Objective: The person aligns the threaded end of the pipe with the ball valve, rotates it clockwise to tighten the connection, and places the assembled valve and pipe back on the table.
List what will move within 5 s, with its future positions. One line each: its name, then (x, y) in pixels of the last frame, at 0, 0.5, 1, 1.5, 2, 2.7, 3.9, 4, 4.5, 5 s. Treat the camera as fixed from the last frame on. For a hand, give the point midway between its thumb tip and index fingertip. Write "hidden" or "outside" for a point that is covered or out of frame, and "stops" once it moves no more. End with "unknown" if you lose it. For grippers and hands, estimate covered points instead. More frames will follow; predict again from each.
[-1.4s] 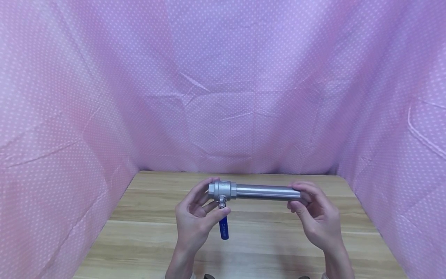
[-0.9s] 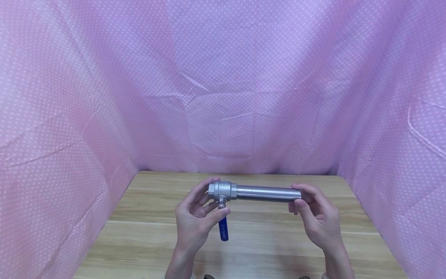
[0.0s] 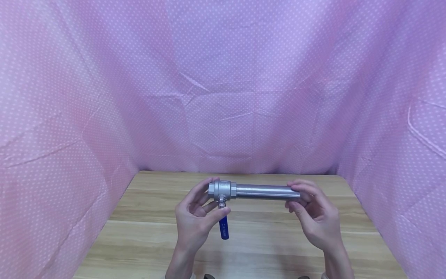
steel ball valve with blue handle: (222, 190) (223, 192) (223, 191) (223, 193) (223, 191) (224, 193) (221, 194) (221, 195) (224, 200) (228, 205)
threaded steel pipe: (268, 191) (269, 194) (269, 194) (270, 195) (269, 194) (270, 195) (257, 194) (256, 194) (254, 200) (255, 206)
left hand: (218, 196) (219, 197) (219, 198) (219, 199) (219, 197) (219, 199) (219, 197) (219, 197) (222, 202) (226, 207)
right hand: (291, 198) (294, 196) (293, 196) (292, 201) (291, 199) (292, 199) (276, 196) (273, 197) (269, 203) (269, 209)

